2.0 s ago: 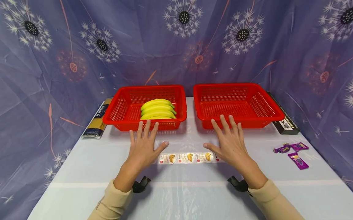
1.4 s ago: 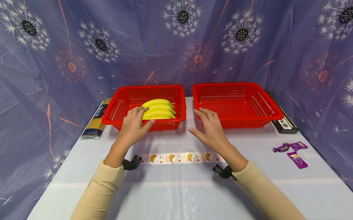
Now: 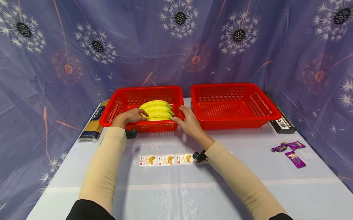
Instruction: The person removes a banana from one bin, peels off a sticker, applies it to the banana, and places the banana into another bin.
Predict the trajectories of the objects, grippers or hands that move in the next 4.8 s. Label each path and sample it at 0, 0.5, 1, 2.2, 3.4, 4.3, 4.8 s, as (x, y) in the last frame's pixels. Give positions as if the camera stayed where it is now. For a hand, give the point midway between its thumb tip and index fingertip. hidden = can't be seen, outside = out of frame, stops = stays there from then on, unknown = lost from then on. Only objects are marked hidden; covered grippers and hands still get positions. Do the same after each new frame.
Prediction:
yellow banana: (157, 119) (158, 120) (156, 119) (144, 106) (179, 139) (185, 139) (186, 140)
left hand: (148, 119) (146, 121) (147, 120) (131, 108) (167, 142) (176, 139) (194, 155)
right hand: (176, 112) (177, 113) (176, 113) (176, 113) (176, 113) (180, 117) (207, 145)

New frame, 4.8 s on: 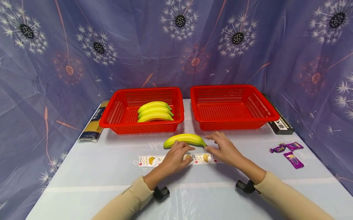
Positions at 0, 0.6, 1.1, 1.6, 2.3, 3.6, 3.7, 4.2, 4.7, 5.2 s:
white banana-print sticker: hidden (221, 158) (221, 159) (220, 159) (227, 162) (187, 138) (187, 137) (186, 137) (186, 137) (186, 141)
left hand: (194, 155) (208, 160) (207, 162) (207, 162) (207, 162) (183, 138) (181, 138) (179, 138) (179, 138) (180, 142)
right hand: (206, 145) (224, 158) (224, 161) (224, 159) (231, 159) (193, 139) (193, 138) (190, 138) (191, 137) (193, 142)

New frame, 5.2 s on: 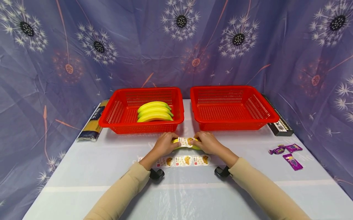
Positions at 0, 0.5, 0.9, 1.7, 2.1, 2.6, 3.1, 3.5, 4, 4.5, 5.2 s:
right hand: (193, 142) (191, 147) (192, 148) (191, 144) (192, 144) (192, 145) (192, 144) (191, 142) (186, 145) (188, 146) (191, 146)

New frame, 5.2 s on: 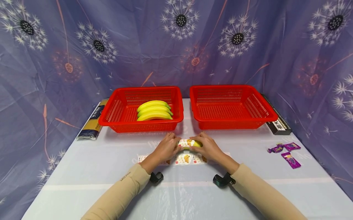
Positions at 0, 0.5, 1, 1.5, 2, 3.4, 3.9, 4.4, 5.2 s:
yellow banana: (186, 144) (187, 144) (185, 144) (183, 144) (182, 144) (183, 144) (192, 125) (216, 104) (215, 117)
white banana-print sticker: (186, 143) (187, 143) (185, 143) (183, 143) (184, 143) (182, 143) (190, 125) (214, 103) (219, 116)
left hand: (182, 145) (184, 145) (180, 145) (179, 146) (173, 147) (169, 147) (178, 133) (201, 108) (211, 117)
right hand: (190, 145) (190, 144) (187, 146) (185, 145) (187, 145) (232, 122) (234, 123) stops

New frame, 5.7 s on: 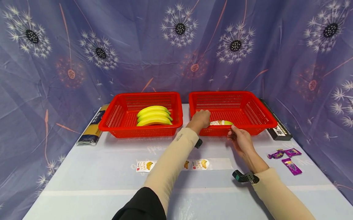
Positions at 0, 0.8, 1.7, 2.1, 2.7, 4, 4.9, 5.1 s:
yellow banana: (154, 120) (154, 120) (154, 121) (154, 121) (155, 121) (151, 109) (153, 134) (161, 143)
left hand: (209, 121) (182, 114) (143, 114) (142, 119) (144, 122) (138, 109) (135, 141) (144, 148)
right hand: (233, 129) (209, 135) (176, 119) stops

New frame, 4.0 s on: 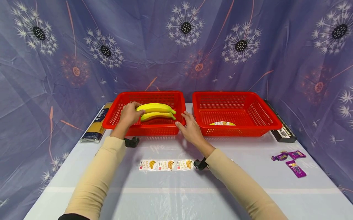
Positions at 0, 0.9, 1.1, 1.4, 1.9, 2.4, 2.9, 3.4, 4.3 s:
yellow banana: (155, 108) (157, 133) (165, 142) (176, 145) (183, 142) stops
left hand: (142, 108) (139, 140) (148, 147) (162, 148) (172, 144) (173, 144) (181, 153) (190, 164) (190, 167)
right hand: (179, 118) (179, 118) (179, 118) (179, 118) (179, 118) (180, 119) (193, 143) (205, 163) (206, 168)

